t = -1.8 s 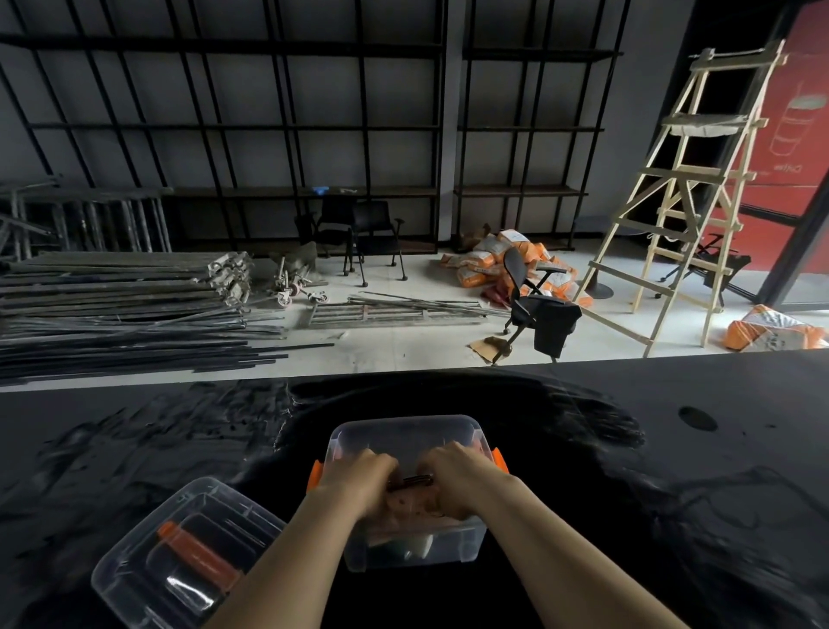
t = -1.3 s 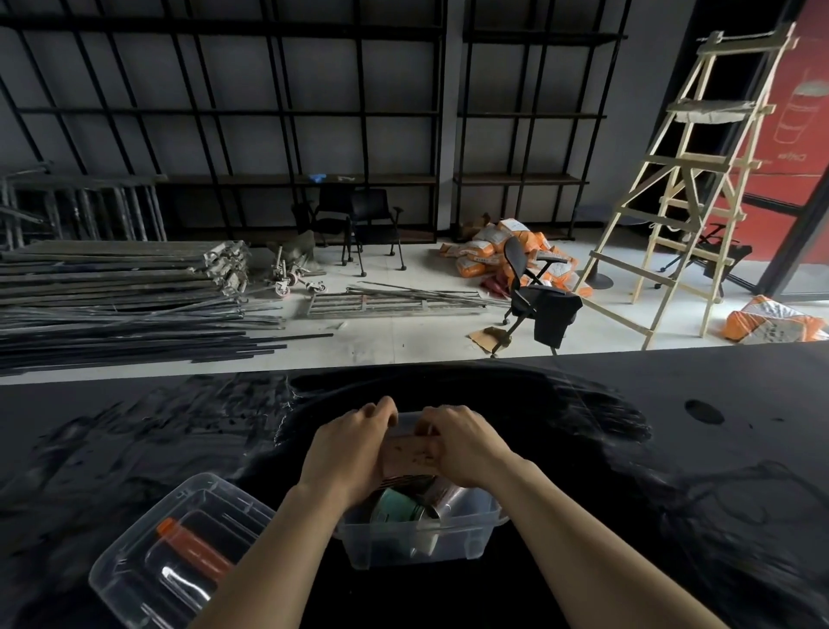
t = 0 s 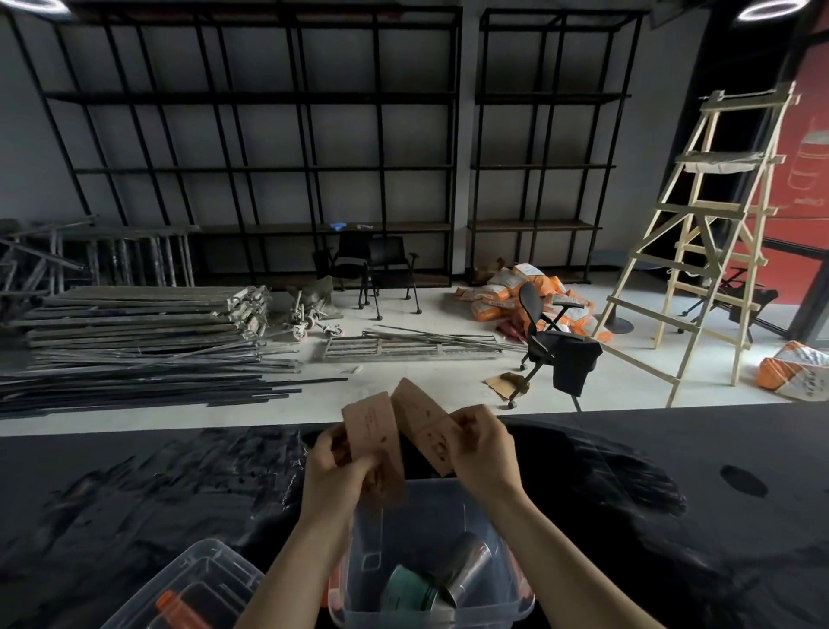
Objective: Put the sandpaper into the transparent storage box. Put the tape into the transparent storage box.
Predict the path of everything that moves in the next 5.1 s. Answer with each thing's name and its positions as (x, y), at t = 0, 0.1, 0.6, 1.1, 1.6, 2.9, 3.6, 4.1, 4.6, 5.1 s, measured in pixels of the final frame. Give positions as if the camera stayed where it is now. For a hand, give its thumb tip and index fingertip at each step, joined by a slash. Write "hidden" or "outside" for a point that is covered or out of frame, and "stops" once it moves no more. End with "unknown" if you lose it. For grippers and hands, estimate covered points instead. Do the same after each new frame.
brown sandpaper sheets: (399, 438) (391, 435) (408, 440) (399, 443) (408, 525) (417, 551) (418, 538) (425, 545) (425, 539) (445, 542)
green roll with white top: (411, 593) (411, 593) (411, 593) (411, 593) (411, 593) (411, 593) (411, 593) (410, 582) (440, 579) (440, 579)
shiny metal cylinder: (464, 567) (464, 567) (464, 567) (464, 567) (464, 567) hidden hidden (443, 546) (459, 515) (461, 510)
left hand: (379, 456)/(365, 429) (379, 445)/(376, 430) (399, 425)/(409, 423) (385, 425)/(384, 410) (376, 518)/(388, 478) (380, 549)/(409, 547) (387, 564)/(418, 550) (401, 572)/(383, 544) (394, 559)/(454, 550) (423, 563)/(447, 548)
right hand: (452, 428)/(449, 425) (422, 429)/(430, 426) (408, 442)/(418, 443) (409, 474)/(408, 456) (427, 522)/(422, 488) (434, 554)/(421, 543) (444, 585)/(430, 517) (451, 525)/(443, 509) (470, 496)/(466, 484) (477, 482)/(468, 471)

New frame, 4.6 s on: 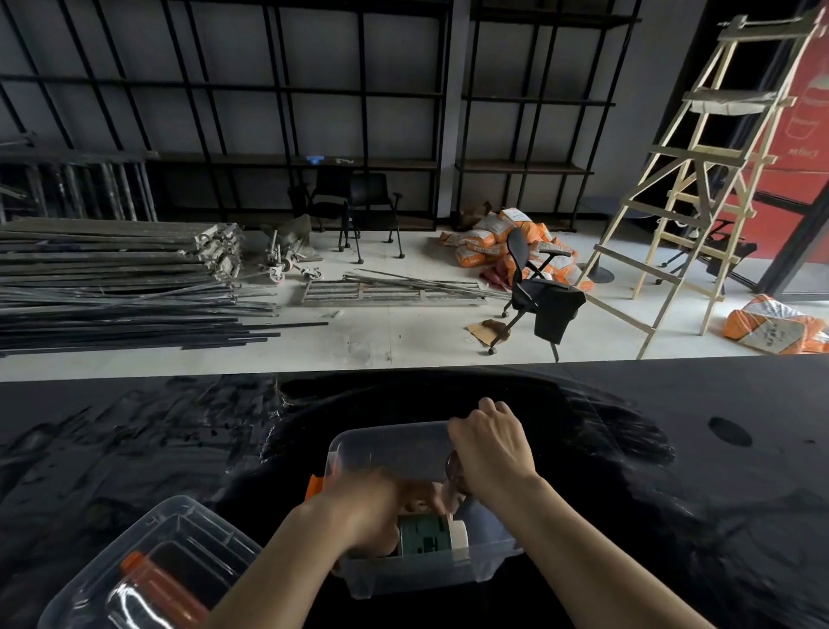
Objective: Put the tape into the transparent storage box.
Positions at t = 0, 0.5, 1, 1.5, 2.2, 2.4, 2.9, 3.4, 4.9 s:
brown sandpaper sheets: (417, 499) (436, 498) (437, 504) (430, 504) (419, 506) (423, 504) (427, 505) (423, 503) (393, 503)
green roll with white top: (430, 536) (430, 536) (430, 536) (429, 539) (415, 532) (417, 529) (417, 533) (416, 532) (384, 542)
left hand: (383, 520)/(448, 510) (413, 520)/(437, 503) (409, 506)/(454, 499) (416, 522)/(459, 521) (393, 539)/(424, 522) (402, 543)/(424, 522) (395, 539)/(442, 509) (406, 554)/(441, 521) (368, 509)/(387, 489)
right hand: (465, 454)/(461, 441) (474, 440)/(463, 428) (471, 443)/(462, 434) (461, 456)/(457, 447) (464, 453)/(457, 451) (457, 480)/(457, 467) (472, 458)/(478, 468) (478, 479)/(464, 470) (446, 465)/(446, 402)

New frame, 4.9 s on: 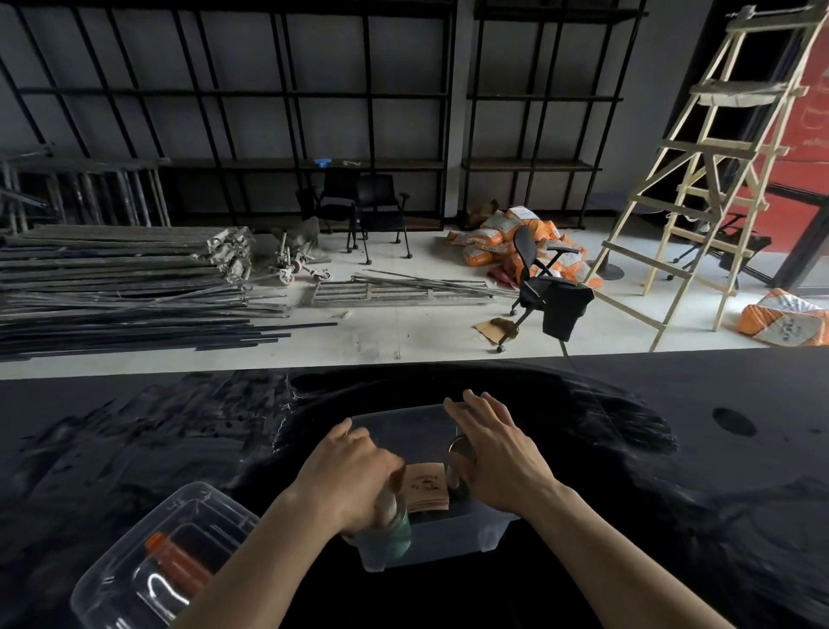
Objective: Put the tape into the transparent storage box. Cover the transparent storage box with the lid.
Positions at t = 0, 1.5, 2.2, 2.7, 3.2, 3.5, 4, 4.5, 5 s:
transparent lid with orange handle: (171, 562) (171, 562) (191, 578) (149, 565) (215, 360) (368, 368) (427, 452) (426, 462) (426, 465)
left hand: (374, 491)/(392, 473) (346, 436)/(321, 401) (156, 533)/(132, 507) (65, 518)/(62, 546) (51, 337)/(110, 350) (269, 352)/(274, 348) (376, 461)/(357, 427) (358, 452)/(354, 448) (355, 448)/(327, 448)
right hand: (448, 450)/(448, 391) (472, 421)/(461, 375) (204, 615)/(263, 553) (219, 528)/(263, 512) (343, 341)/(331, 366) (459, 352)/(465, 356) (488, 447)/(498, 421) (491, 438)/(500, 432) (496, 442)/(524, 434)

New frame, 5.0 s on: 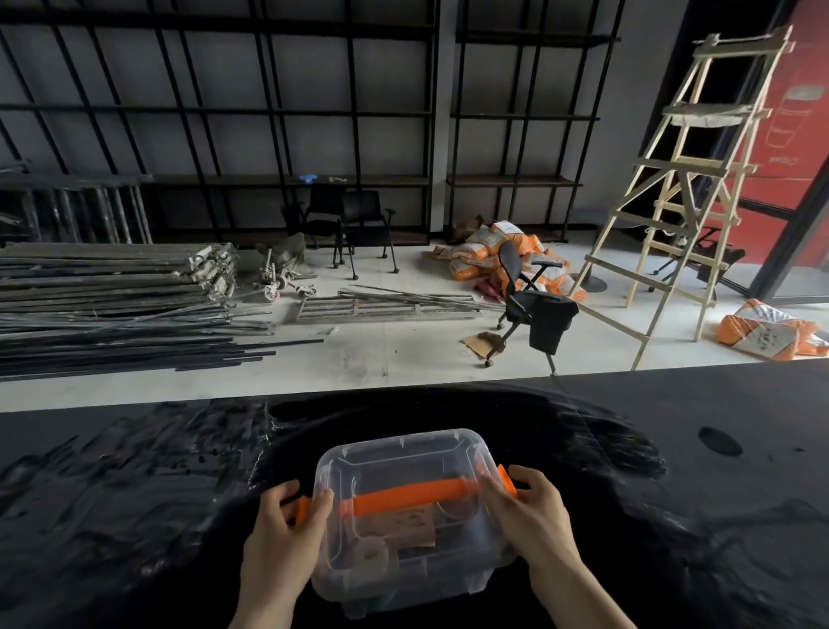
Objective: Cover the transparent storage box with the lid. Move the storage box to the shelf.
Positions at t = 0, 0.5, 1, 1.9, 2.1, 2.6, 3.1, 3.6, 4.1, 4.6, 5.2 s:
brown sandpaper sheets: (394, 529) (394, 529) (393, 524) (456, 499) (531, 497) outside outside hidden hidden hidden hidden
transparent storage box with orange latches: (409, 534) (409, 533) (409, 533) (480, 509) (561, 512) outside hidden hidden hidden hidden hidden
transparent lid with orange handle: (408, 503) (406, 502) (406, 500) (480, 475) (564, 475) outside hidden hidden hidden hidden hidden
green roll with white top: (370, 568) (370, 568) (371, 563) (429, 533) (500, 521) outside outside hidden hidden hidden hidden
shiny metal cylinder: (455, 506) (455, 506) (459, 504) (514, 493) (593, 504) outside hidden hidden hidden hidden hidden
left hand: (333, 489)/(304, 487) (336, 492)/(332, 492) (332, 489)/(327, 473) (421, 463)/(398, 432) (501, 451)/(476, 418) outside/(805, 545) outside unknown
right hand: (481, 476)/(510, 465) (483, 454)/(489, 489) (490, 471)/(487, 482) (543, 459)/(561, 440) (635, 473)/(658, 456) outside unknown

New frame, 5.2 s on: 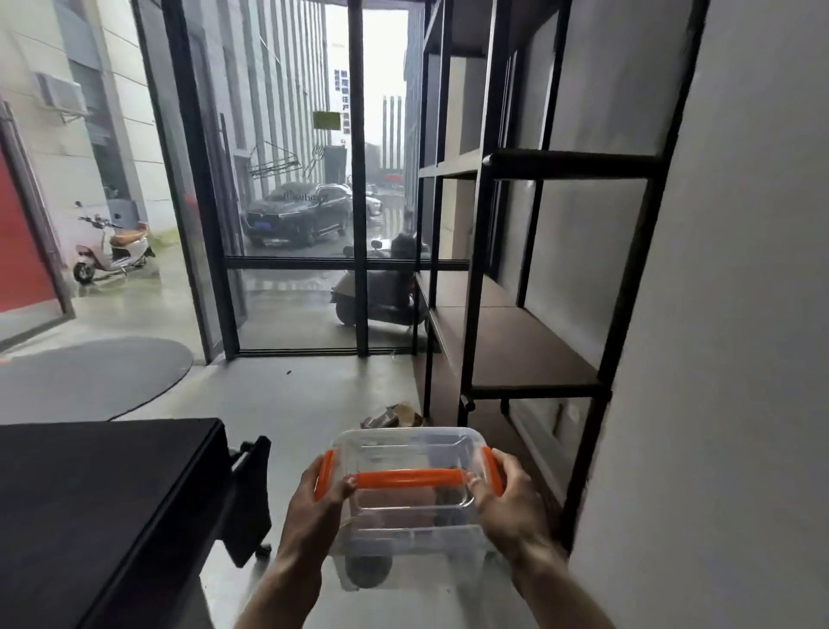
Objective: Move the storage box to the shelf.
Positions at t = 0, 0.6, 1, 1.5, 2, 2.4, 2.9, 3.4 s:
brown sandpaper sheets: (395, 503) (377, 354) (366, 310) (402, 283) (455, 286) (475, 303) (476, 319) (476, 325)
transparent storage box with orange latches: (408, 516) (381, 357) (370, 312) (405, 284) (457, 288) (475, 306) (476, 321) (476, 327)
transparent lid with orange handle: (408, 481) (381, 343) (370, 303) (407, 278) (462, 283) (480, 303) (481, 319) (480, 325)
green roll with white top: (368, 562) (364, 373) (354, 323) (409, 302) (447, 287) (467, 304) (469, 319) (468, 324)
shiny metal cylinder: (449, 498) (402, 349) (387, 307) (419, 282) (468, 288) (483, 307) (482, 324) (481, 330)
left hand: (361, 473)/(332, 449) (352, 339)/(338, 335) (348, 299)/(337, 299) (393, 269)/(387, 272) (450, 273)/(454, 276) (475, 297)/(482, 297) (475, 315)/(484, 313) (474, 321)/(483, 319)
right hand: (470, 466)/(490, 444) (410, 330)/(421, 324) (393, 293)/(403, 291) (427, 274)/(433, 274) (477, 284)/(487, 285) (489, 301)/(499, 304) (488, 320)/(497, 325) (487, 325)/(498, 331)

